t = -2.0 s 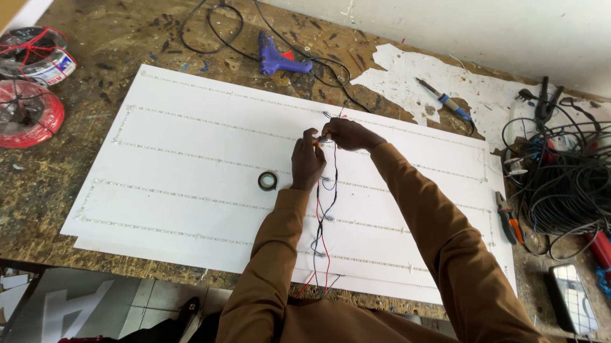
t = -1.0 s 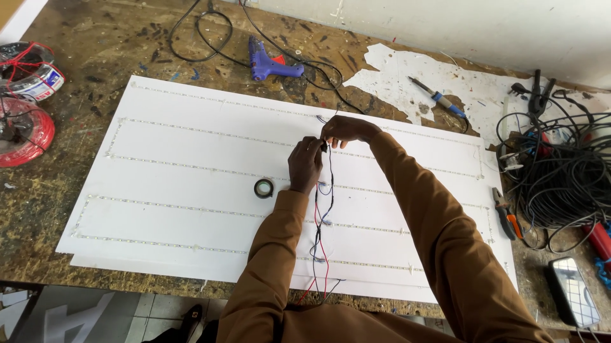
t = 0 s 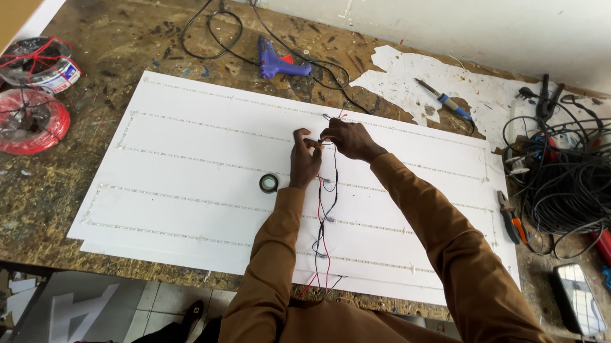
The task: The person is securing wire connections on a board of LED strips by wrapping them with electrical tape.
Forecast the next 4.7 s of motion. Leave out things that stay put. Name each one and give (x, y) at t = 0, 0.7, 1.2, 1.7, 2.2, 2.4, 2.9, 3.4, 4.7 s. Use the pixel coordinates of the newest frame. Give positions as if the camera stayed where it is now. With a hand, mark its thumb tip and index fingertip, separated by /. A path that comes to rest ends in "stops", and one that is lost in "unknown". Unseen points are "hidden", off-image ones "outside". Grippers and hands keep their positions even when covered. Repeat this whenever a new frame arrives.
left hand: (318, 149)/(310, 133) (321, 147)/(322, 147) (320, 150)/(324, 149) (319, 151)/(327, 143) (324, 148)/(331, 144) (326, 149)/(330, 146) (322, 150)/(330, 148) (317, 152)/(323, 139) (318, 149)/(324, 148)
right hand: (328, 137)/(325, 139) (325, 144)/(321, 140) (325, 135)/(323, 134) (323, 135)/(322, 135) (339, 140)/(325, 129) (342, 145)/(326, 129) (334, 140)/(332, 142) (328, 142)/(327, 143) (328, 141)/(327, 141)

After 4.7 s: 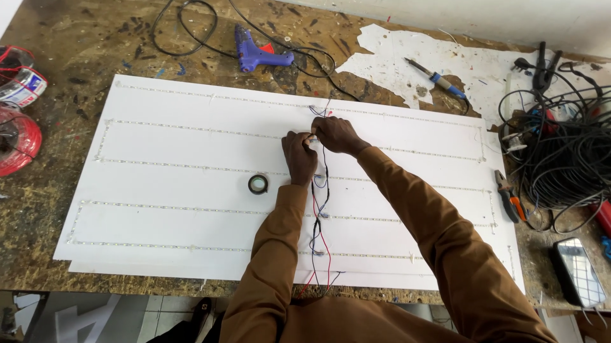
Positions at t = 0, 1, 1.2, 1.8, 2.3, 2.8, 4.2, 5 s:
left hand: (306, 141)/(312, 139) (303, 141)/(311, 135) (303, 141)/(312, 137) (304, 141)/(307, 133) (302, 142)/(304, 135) (302, 144)/(307, 140) (303, 154)/(303, 147) (268, 185)/(264, 181)
right hand: (316, 132)/(315, 131) (318, 129)/(313, 131) (316, 134)/(312, 136) (313, 128)/(309, 128) (313, 115)/(310, 108) (305, 121)/(303, 121) (303, 123)/(299, 126) (301, 162)/(295, 156)

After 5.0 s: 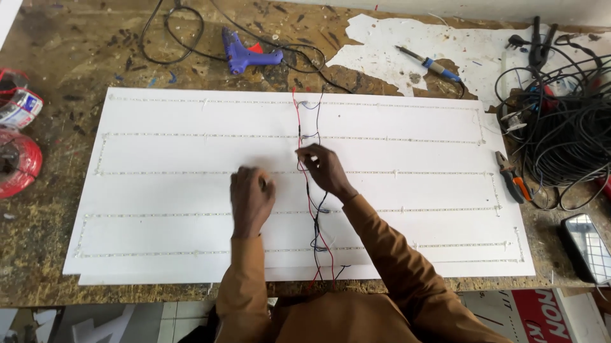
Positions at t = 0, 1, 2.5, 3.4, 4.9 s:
black electrical tape roll: (263, 182) (299, 172) (339, 173) (369, 122) (349, 143)
left hand: (270, 183)/(266, 180) (308, 180)/(304, 177) (334, 172)/(335, 157) (372, 117)/(370, 111) (353, 140)/(359, 140)
right hand: (301, 158)/(295, 152) (309, 175)/(307, 165) (346, 167)/(345, 165) (374, 182)/(372, 186) (362, 155)/(360, 166)

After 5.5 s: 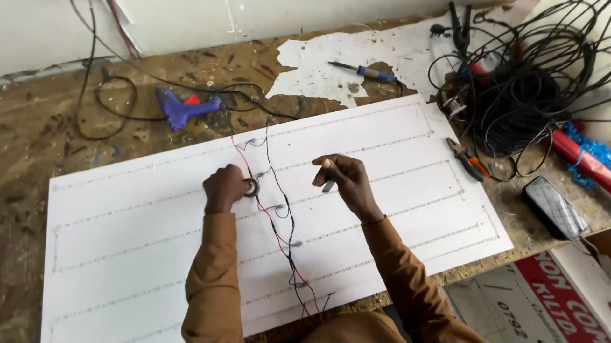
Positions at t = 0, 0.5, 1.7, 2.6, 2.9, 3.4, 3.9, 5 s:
black electrical tape roll: (249, 188) hidden (274, 196) (218, 218) stops
strip of black tape: (328, 184) (303, 166) (311, 175) (278, 162) (273, 167) (274, 166) (269, 163) (265, 162)
left hand: (246, 183)/(243, 185) (298, 163)/(301, 162) (277, 184)/(275, 184) (267, 174)/(266, 168) (265, 172)/(266, 168) (267, 171)/(265, 167) (262, 170)/(263, 164) (266, 173)/(268, 172)
right hand: (323, 159)/(313, 166) (295, 167)/(295, 137) (306, 174)/(307, 176) (276, 164)/(278, 162) (268, 167)/(267, 166) (267, 164)/(264, 164) (271, 164)/(272, 165) (262, 159)/(260, 161)

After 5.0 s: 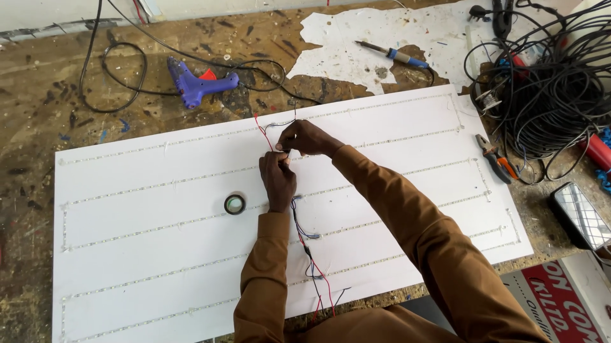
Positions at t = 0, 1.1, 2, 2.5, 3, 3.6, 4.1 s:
right hand: (281, 146)/(278, 148) (273, 131)/(274, 134) (280, 150)/(276, 142) (281, 145)/(281, 147) (278, 142)/(277, 141) (286, 148)/(278, 143) (282, 145)/(278, 145)

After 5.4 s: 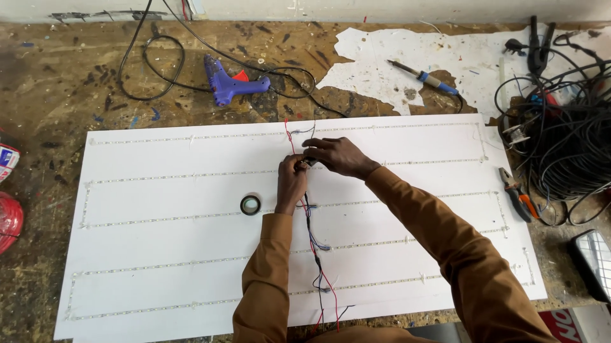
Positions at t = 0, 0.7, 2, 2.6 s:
strip of black tape: (307, 162) (297, 143) (316, 156) (298, 158)

